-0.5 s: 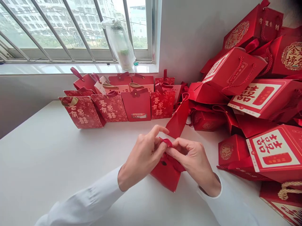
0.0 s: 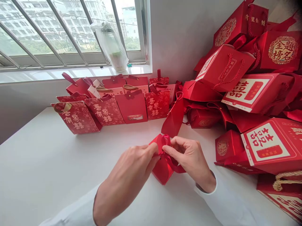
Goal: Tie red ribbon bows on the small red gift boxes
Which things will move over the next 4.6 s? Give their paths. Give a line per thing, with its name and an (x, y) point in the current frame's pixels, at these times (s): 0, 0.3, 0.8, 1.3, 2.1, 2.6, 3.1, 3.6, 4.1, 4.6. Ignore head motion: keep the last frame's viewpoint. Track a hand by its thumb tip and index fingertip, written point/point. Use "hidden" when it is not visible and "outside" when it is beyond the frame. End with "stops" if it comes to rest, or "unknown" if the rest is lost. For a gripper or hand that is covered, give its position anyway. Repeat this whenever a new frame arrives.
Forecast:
left hand: (158, 155)/(154, 164) (165, 160)/(152, 179) (161, 158)/(154, 161) (157, 148)/(151, 160) (164, 150)/(151, 154) (164, 144)/(157, 153) (164, 147)/(153, 153) (165, 146)/(158, 155) (166, 149)/(163, 156) (167, 149)/(162, 156)
right hand: (165, 146)/(168, 155) (165, 145)/(171, 155) (166, 145)/(171, 155) (167, 144)/(174, 155) (168, 141)/(176, 157) (169, 150)/(169, 149) (171, 147)/(173, 152) (170, 147)/(174, 154) (171, 143)/(168, 141) (171, 148)/(167, 138)

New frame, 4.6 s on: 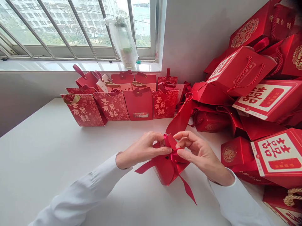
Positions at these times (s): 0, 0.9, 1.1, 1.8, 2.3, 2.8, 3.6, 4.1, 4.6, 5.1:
small red gift box: (169, 163) (170, 164) (171, 164) (174, 167) (176, 169) (177, 168) (180, 167) (182, 170) (186, 174) (186, 172)
red satin ribbon: (173, 155) (174, 157) (174, 157) (179, 157) (181, 155) (179, 157) (180, 154) (183, 159) (185, 162) (185, 163)
left hand: (174, 149)/(168, 156) (174, 151)/(170, 157) (175, 150)/(170, 156) (173, 148)/(178, 152) (177, 151)/(180, 152) (179, 152)/(173, 150) (171, 150)/(168, 160) (174, 159)/(171, 160) (174, 167)/(177, 171) (164, 171)/(174, 183)
right hand: (178, 149)/(174, 139) (182, 160)/(184, 157) (183, 153)/(188, 157) (183, 150)/(181, 142) (184, 140)/(187, 157) (178, 148)/(192, 156) (185, 148)/(197, 156) (186, 145)/(201, 154) (183, 145)/(197, 154) (184, 143)/(199, 154)

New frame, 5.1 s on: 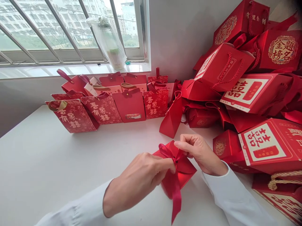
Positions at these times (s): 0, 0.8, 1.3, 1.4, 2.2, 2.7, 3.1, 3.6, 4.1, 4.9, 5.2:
small red gift box: (176, 170) (171, 169) (166, 163) (166, 163) (165, 163) (166, 164) (167, 164) (167, 164) (169, 165) (162, 165) (163, 164)
red satin ribbon: (175, 161) (170, 161) (166, 160) (166, 160) (166, 159) (169, 156) (170, 158) (170, 158) (169, 158) (165, 157) (165, 157)
left hand: (155, 172)/(164, 182) (150, 164)/(173, 173) (145, 156)/(167, 167) (147, 155)/(167, 167) (149, 155)/(168, 167) (155, 156)/(167, 141) (156, 161)/(157, 131) (150, 147)/(154, 147) (173, 165)/(162, 171) (165, 145)/(162, 151) (163, 144)/(160, 148)
right hand: (174, 142)/(189, 152) (172, 148)/(185, 155) (177, 148)/(188, 161) (176, 150)/(190, 162) (178, 145)/(183, 155) (174, 152)/(173, 152) (176, 151)/(175, 147) (177, 148)/(176, 145) (176, 149)/(176, 144) (173, 161)/(171, 149) (175, 162)/(173, 150)

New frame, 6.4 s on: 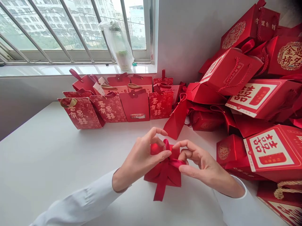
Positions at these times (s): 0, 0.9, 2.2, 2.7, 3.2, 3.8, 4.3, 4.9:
left hand: (170, 150)/(167, 138) (169, 160)/(172, 139) (168, 143)/(164, 149) (169, 146)/(167, 146) (161, 147)/(165, 149) (167, 143)/(165, 136) (166, 143)/(165, 135) (156, 138)/(164, 139)
right hand: (179, 166)/(174, 150) (176, 159)/(172, 149) (170, 145)/(174, 149) (169, 143)/(173, 147) (169, 148)/(172, 153) (173, 141)/(173, 146) (178, 160)/(175, 155) (175, 160)/(185, 165)

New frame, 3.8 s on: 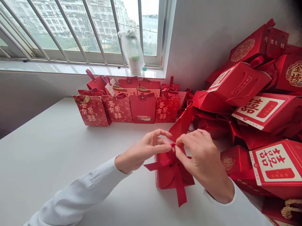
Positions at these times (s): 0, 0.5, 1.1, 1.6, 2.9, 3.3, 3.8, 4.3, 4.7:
small red gift box: (174, 170) (174, 169) (172, 165) stops
red satin ribbon: (175, 159) (174, 160) (172, 157) (173, 155) stops
left hand: (175, 146)/(172, 139) (174, 146)/(172, 138) (163, 141)/(171, 142) (167, 137)/(171, 144) (163, 136)/(167, 139) (164, 138)/(167, 139) (170, 139)/(169, 145) (168, 138)/(162, 150) (171, 141)/(169, 150)
right hand: (179, 145)/(179, 150) (183, 164)/(181, 159) (180, 164)/(191, 169) (180, 158)/(193, 170) (184, 163)/(196, 168) (184, 164)/(196, 170) (184, 158)/(196, 167) (183, 159)/(195, 169) (183, 160)/(193, 168)

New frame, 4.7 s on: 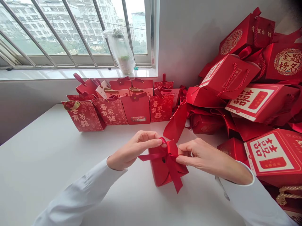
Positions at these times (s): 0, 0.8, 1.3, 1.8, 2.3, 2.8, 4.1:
left hand: (164, 141)/(162, 151) (161, 144)/(163, 147) (154, 140)/(164, 137) (154, 151)/(157, 168) (164, 159)/(150, 166) (162, 177)/(148, 186) (151, 170)/(139, 174)
right hand: (178, 159)/(189, 167) (178, 159)/(188, 168) (177, 157)/(187, 166) (178, 157)/(190, 162) (177, 160)/(189, 166) (178, 157)/(190, 165) (170, 148)/(174, 155)

